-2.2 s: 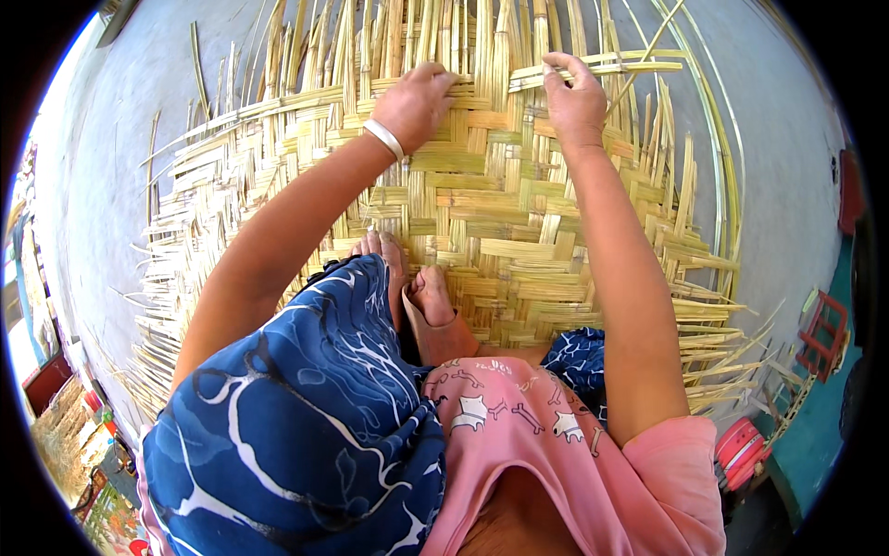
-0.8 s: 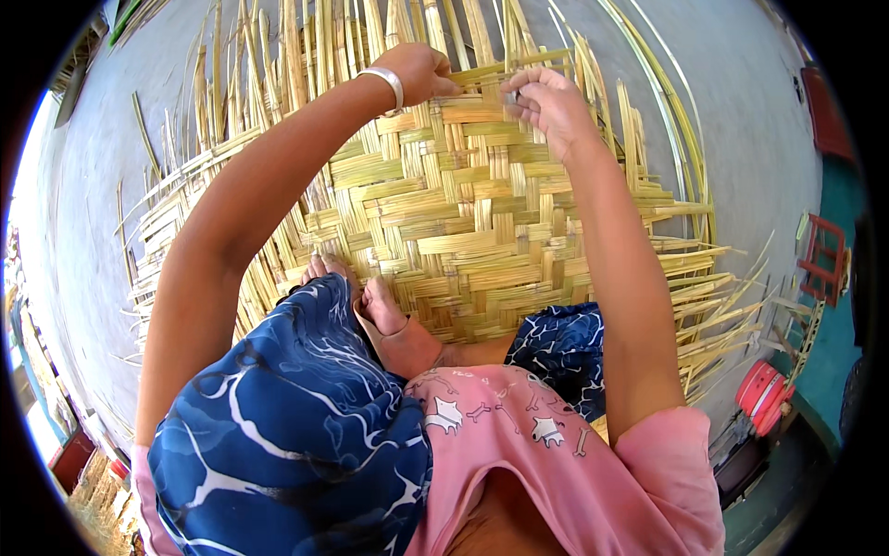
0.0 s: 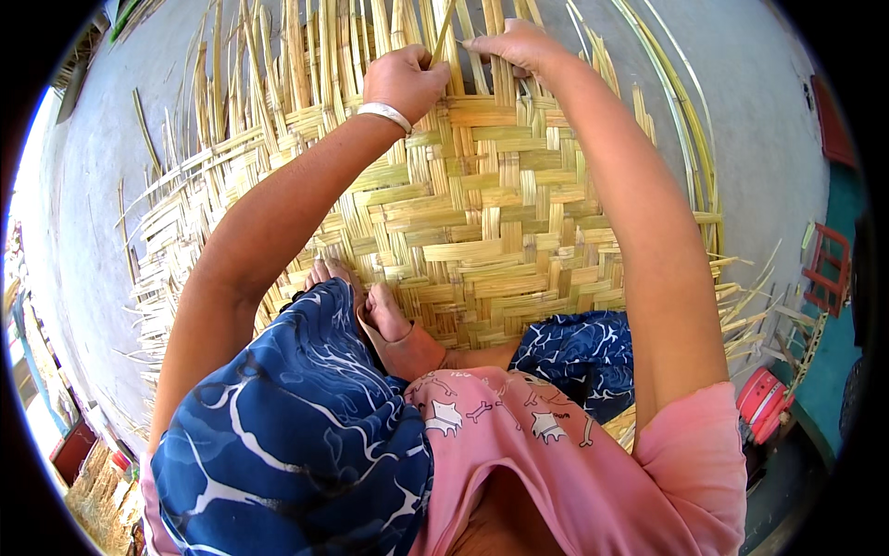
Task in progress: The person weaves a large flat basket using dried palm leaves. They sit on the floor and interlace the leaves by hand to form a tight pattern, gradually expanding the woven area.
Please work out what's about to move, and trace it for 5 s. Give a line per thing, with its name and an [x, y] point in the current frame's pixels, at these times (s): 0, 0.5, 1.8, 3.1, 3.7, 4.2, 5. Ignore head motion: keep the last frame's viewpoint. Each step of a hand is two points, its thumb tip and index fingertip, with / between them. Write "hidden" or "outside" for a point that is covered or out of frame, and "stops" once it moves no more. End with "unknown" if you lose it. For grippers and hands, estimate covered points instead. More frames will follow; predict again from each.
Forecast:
bunch of flat dried palm strips: [358, 111] [354, 106] [364, 99] [347, 105] [353, 102] [360, 103] [400, 92]
left hand: [444, 66]/[429, 74] [444, 67]/[429, 71] [439, 116]/[436, 85] [429, 116]/[428, 82] [429, 114]/[434, 83] [430, 111]/[432, 93] [545, 98]/[525, 81]
right hand: [472, 46]/[487, 45] [476, 45]/[474, 37] [530, 85]/[528, 74] [591, 91]/[587, 78] [549, 73]/[554, 64] [559, 88]/[557, 78] [616, 89]/[611, 77]

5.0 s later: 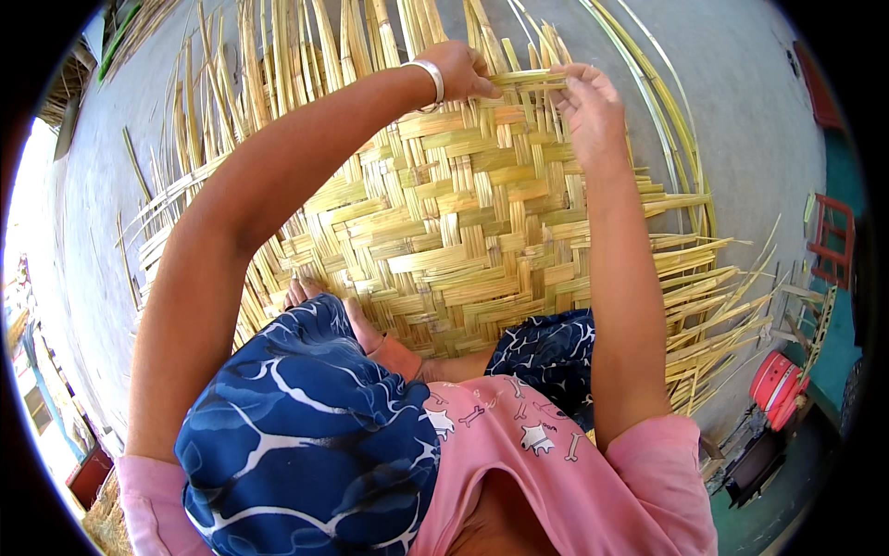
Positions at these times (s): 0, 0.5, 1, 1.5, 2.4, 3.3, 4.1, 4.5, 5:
bunch of flat dried palm strips: [354, 111] [357, 114] [358, 117] [353, 107] [361, 115] [308, 126] [249, 137] [247, 157] [245, 156]
left hand: [498, 96]/[479, 82] [484, 72]/[471, 76] [478, 73]/[469, 72] [490, 81]/[480, 83] [477, 109]/[467, 80] [477, 122]/[474, 95] [186, 157]/[193, 157] [214, 165]/[217, 167] [202, 168]/[204, 167]
right hand: [570, 75]/[565, 64] [527, 11]/[519, 28] [513, 31]/[507, 24] [509, 41]/[507, 22] [499, 54]/[510, 33] [496, 60]/[511, 34] [332, 156]/[329, 115] [333, 162]/[329, 121] [402, 123]/[413, 82]

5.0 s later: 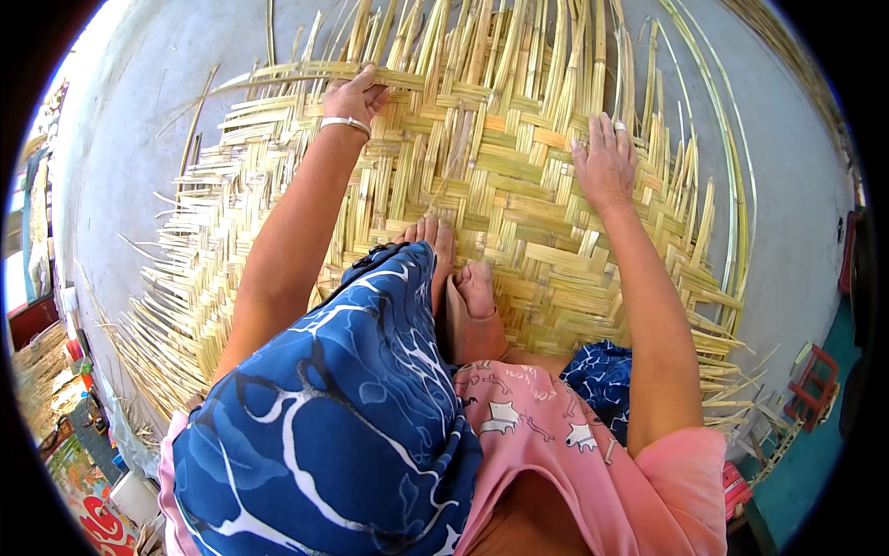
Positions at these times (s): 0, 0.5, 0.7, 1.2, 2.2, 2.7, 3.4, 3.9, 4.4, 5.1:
bunch of flat dried palm strips: [410, 82] [391, 74] [400, 78] [404, 74] [367, 72] [388, 56] [427, 49] [389, 34] [339, 56] [357, 59]
left hand: [370, 66]/[368, 67] [342, 67]/[345, 71] [351, 71]/[351, 68] [349, 66]/[355, 64] [351, 75]/[364, 65] [373, 67]/[374, 55] [394, 41]/[391, 43] [377, 29]/[392, 38] [346, 52]/[347, 51] [345, 49]/[351, 61]
right hand: [574, 139]/[594, 114] [555, 131]/[571, 108] [499, 107]/[498, 91] [504, 80]/[495, 79] [402, 88]/[402, 80] [399, 76]/[409, 74] [407, 66]/[419, 79] [402, 78]/[411, 71] stops

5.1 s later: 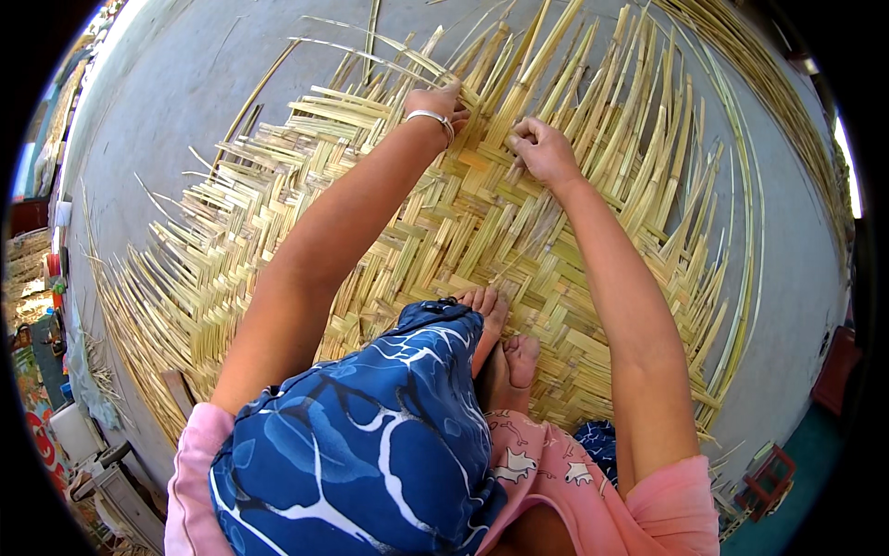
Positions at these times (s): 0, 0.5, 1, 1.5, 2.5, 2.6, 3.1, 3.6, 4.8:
bunch of flat dried palm strips: [461, 95] [464, 85] [457, 92] [441, 121] [415, 93] [428, 88] [471, 83] [471, 78] [384, 90]
left hand: [457, 81]/[456, 95] [457, 77]/[455, 81] [449, 86]/[449, 84] [428, 107]/[424, 109] [402, 98]/[416, 84] [416, 100]/[424, 84] [446, 104]/[432, 103] [445, 88]/[437, 99] [408, 97]/[409, 90]
right hand: [509, 139]/[512, 138] [510, 137]/[513, 137] [508, 139]/[510, 134] [514, 147]/[511, 145] [441, 119]/[449, 113] [445, 115]/[452, 111] [456, 107]/[467, 110] [459, 108]/[470, 109] [455, 122]/[456, 112]

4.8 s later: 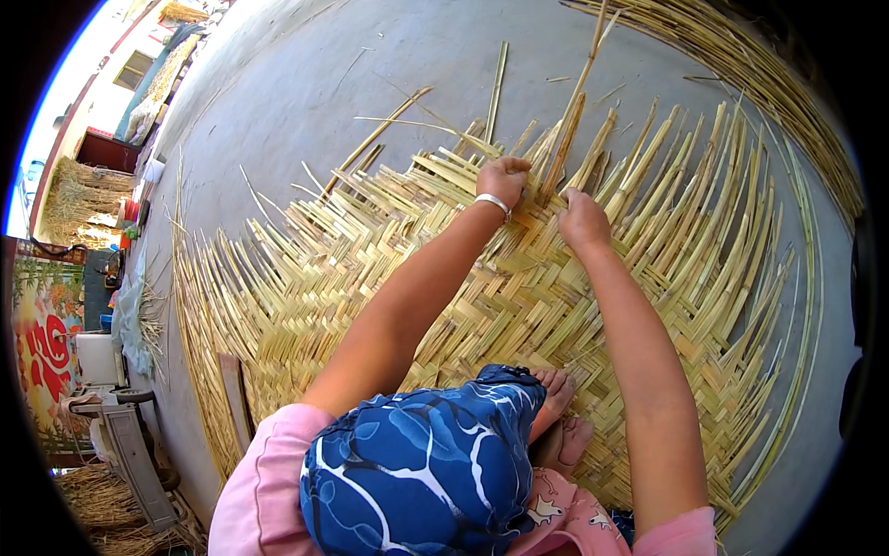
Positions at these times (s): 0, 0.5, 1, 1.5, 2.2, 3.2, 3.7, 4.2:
bunch of flat dried palm strips: [507, 167] [513, 192] [527, 202] [546, 203] [635, 279] hidden hidden hidden
left hand: [525, 175]/[527, 168] [514, 181]/[513, 176] [524, 226]/[518, 198] [537, 208]/[533, 175] [550, 225]/[551, 194] [701, 289]/[706, 275] [671, 430]/[680, 411] [727, 453]/[718, 424]
right hand: [564, 210]/[566, 199] [567, 233]/[562, 214] [571, 247]/[568, 217] [602, 258]/[607, 234] [610, 351]/[613, 330] outside outside outside

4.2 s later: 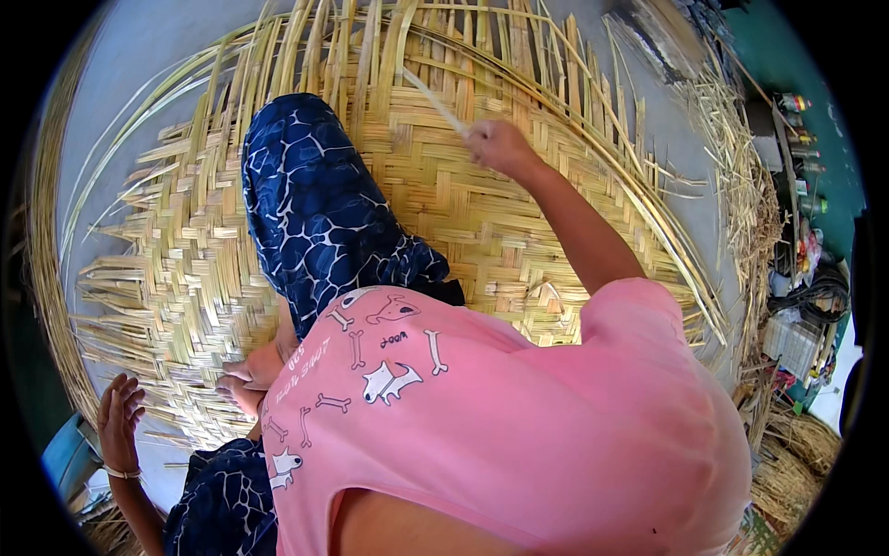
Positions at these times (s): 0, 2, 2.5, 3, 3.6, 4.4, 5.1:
long single dried palm strip: [465, 132] [136, 461] [105, 393] [79, 251] [103, 261] [122, 296] [144, 281]

